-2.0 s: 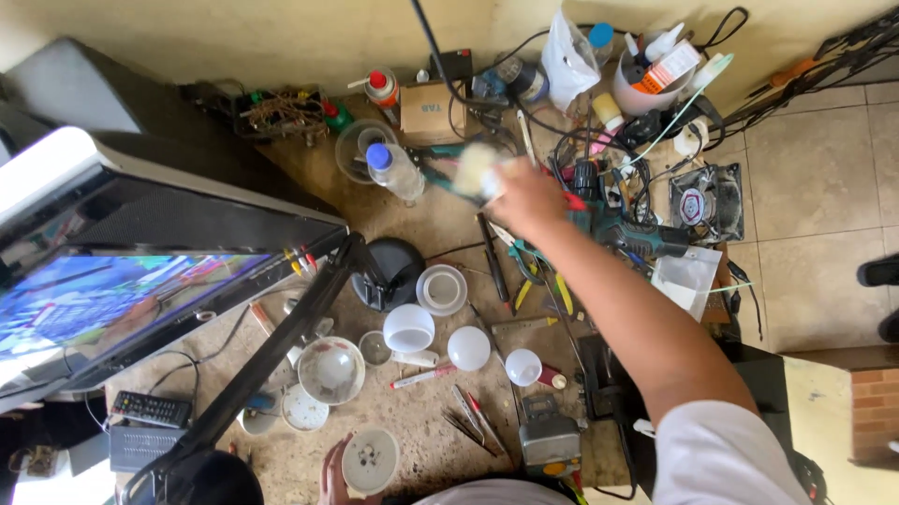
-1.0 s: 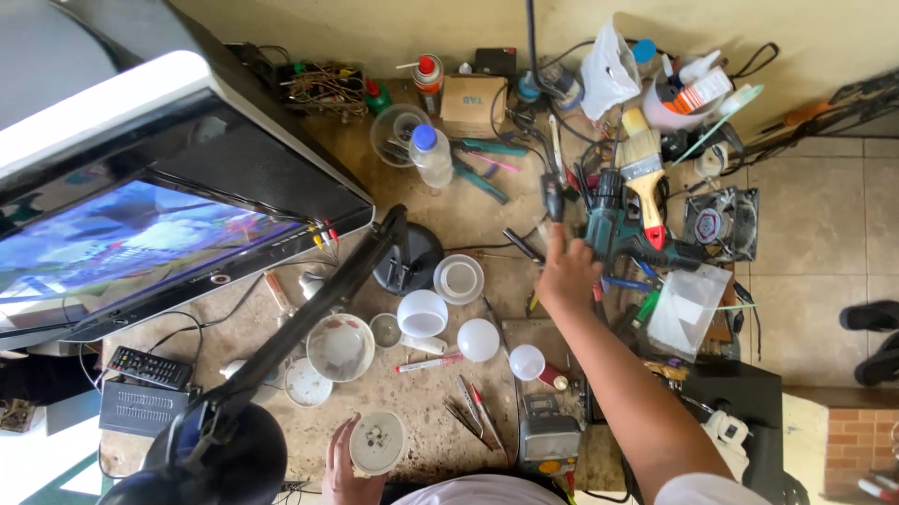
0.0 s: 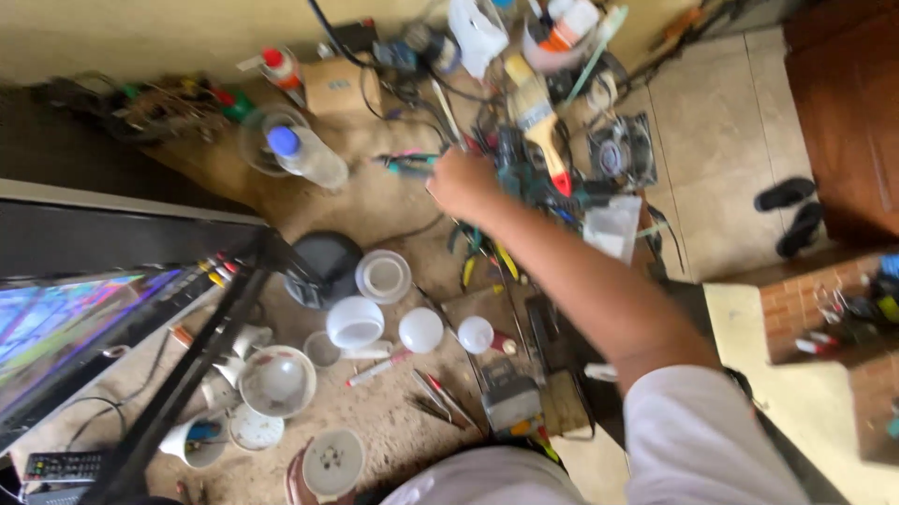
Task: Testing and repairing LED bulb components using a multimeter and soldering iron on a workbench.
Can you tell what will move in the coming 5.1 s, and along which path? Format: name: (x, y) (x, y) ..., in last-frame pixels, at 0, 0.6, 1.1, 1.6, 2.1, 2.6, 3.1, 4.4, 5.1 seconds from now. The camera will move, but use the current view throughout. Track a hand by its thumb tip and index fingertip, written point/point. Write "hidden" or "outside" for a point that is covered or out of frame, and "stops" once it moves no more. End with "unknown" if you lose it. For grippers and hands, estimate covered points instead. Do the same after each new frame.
teal-handled crimping pliers: (417, 166) (494, 138) (494, 138) (494, 138) hidden hidden hidden hidden hidden
translucent plastic bag: (612, 230) (612, 230) (635, 234) (572, 181) (496, 148) (487, 139) stops
white LED bulb without dome: (333, 462) (341, 468) (345, 468) (356, 480) outside (320, 461) (294, 461) (300, 486) (295, 485)
white magnifying glass: (339, 351) (339, 351) (339, 351) (339, 351) (339, 351) (339, 356) (372, 378) (365, 454) outside
left hand: (349, 457)/(310, 447) (357, 474)/(316, 450) (364, 473)/(321, 451) (359, 500)/(327, 469) outside (333, 474)/(298, 463) (317, 464)/(270, 461) (314, 491)/(278, 482) (319, 487)/(282, 483)
right hand: (429, 177)/(445, 184) (578, 166)/(587, 177) (653, 243)/(658, 237) (569, 208)/(572, 210) (478, 230)/(485, 219) (367, 370)/(352, 352) (390, 405)/(385, 367) (361, 479)/(372, 458) outside

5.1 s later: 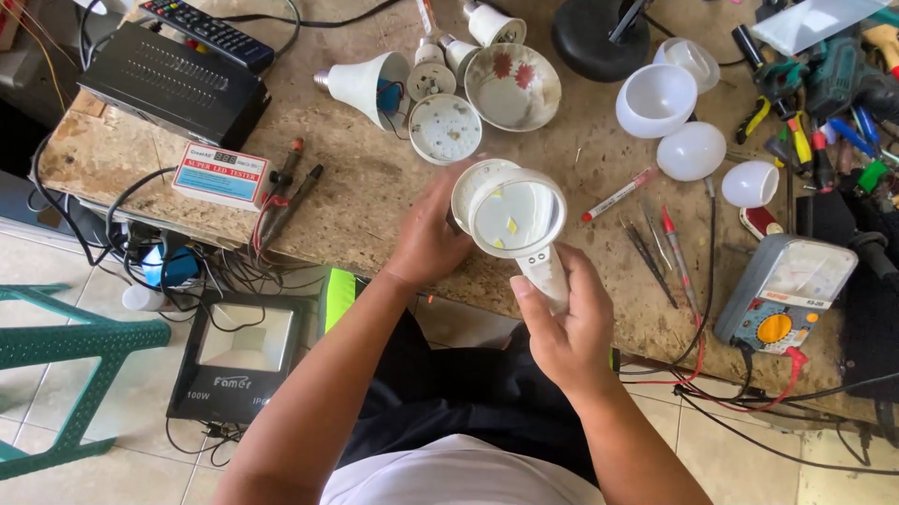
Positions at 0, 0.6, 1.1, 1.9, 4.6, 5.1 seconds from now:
white magnifying glass: (530, 244) (521, 242) (513, 264) (510, 263) hidden hidden
right hand: (521, 280)/(538, 251) (513, 282)/(531, 253) (509, 300)/(524, 269) (506, 299)/(521, 269) unknown

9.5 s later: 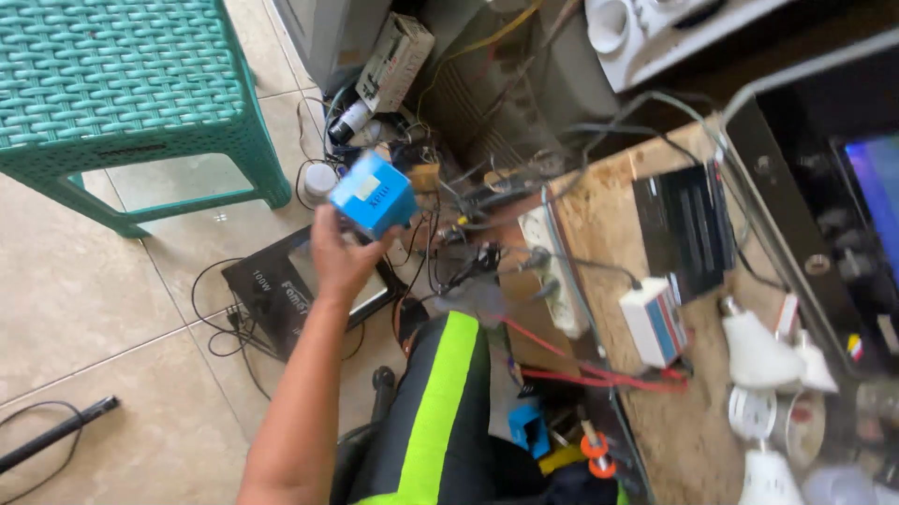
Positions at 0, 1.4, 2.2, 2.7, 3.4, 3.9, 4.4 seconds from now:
small blue cardboard box: (371, 195) outside outside outside outside outside outside
left hand: (396, 226)/(350, 199) outside/(765, 498) outside outside/(799, 502) outside outside outside

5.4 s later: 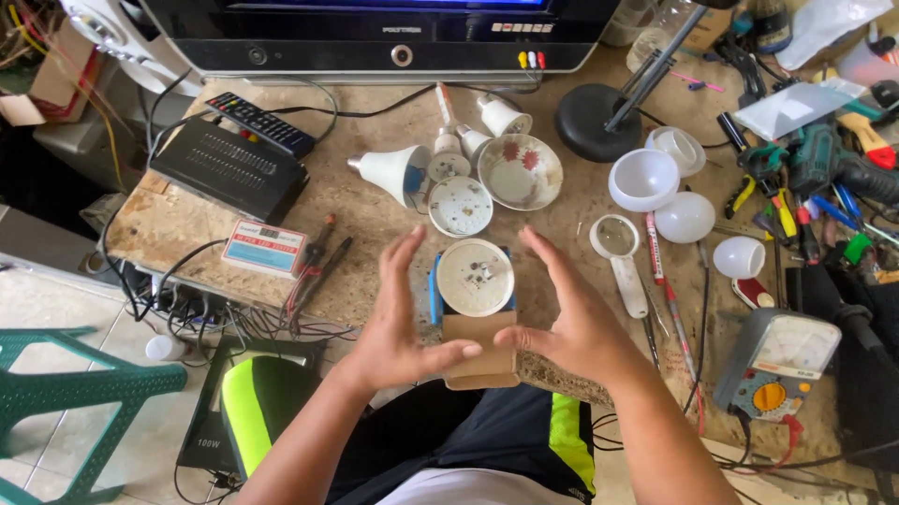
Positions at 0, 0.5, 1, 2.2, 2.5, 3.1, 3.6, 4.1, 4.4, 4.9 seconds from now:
white LED bulb without dome: (475, 276) (475, 276) (475, 276) (487, 253) (497, 257) (528, 253) stops
small blue cardboard box: (471, 316) (487, 309) (508, 286) (505, 286) (499, 289) (498, 277) stops
red LED tester probe: (317, 245) (317, 245) (317, 245) (317, 245) (317, 245) (317, 245) (322, 284) (338, 295) (336, 294) (357, 257)
black LED tester probe: (327, 268) (327, 268) (327, 268) (327, 268) (327, 268) (327, 268) (335, 270) (372, 277) (406, 259) (375, 255)
left hand: (477, 352)/(424, 233) outside (494, 349)/(472, 302) (526, 298)/(495, 216) (530, 312)/(481, 209) (445, 329)/(403, 277) (325, 316)/(307, 314) (345, 327)/(336, 317) (331, 315)/(329, 304) (202, 288)/(170, 268)
right hand: (494, 347)/(527, 231) (501, 325)/(515, 232) (537, 308)/(538, 210) (549, 272)/(544, 244) (581, 295)/(587, 259) (555, 381)/(548, 378) (375, 372)/(372, 347) (344, 296)/(375, 272) (384, 282)/(384, 268) (356, 302)/(375, 282)

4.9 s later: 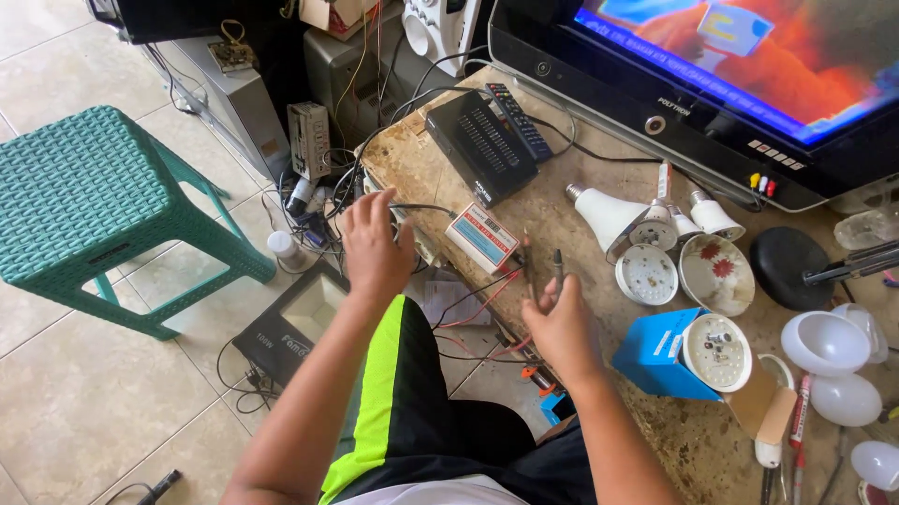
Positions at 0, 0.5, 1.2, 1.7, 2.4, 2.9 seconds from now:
red LED tester probe: (530, 267) (510, 233) (495, 198) (547, 196) (584, 175) (601, 280)
black LED tester probe: (556, 275) (538, 241) (515, 202) (556, 197) (594, 174) (613, 289)
white and blue LED tester with cord: (483, 237) (483, 237) (515, 232) (540, 223) (573, 206) (527, 237)
left hand: (407, 224)/(395, 196) (395, 214)/(386, 208) (260, 267)/(239, 264) outside outside (223, 379)/(219, 361)
right hand: (523, 305)/(547, 297) (494, 264)/(512, 253) (514, 258)/(538, 237) (537, 238)/(563, 236) (568, 215)/(591, 198) (549, 308)/(562, 313)

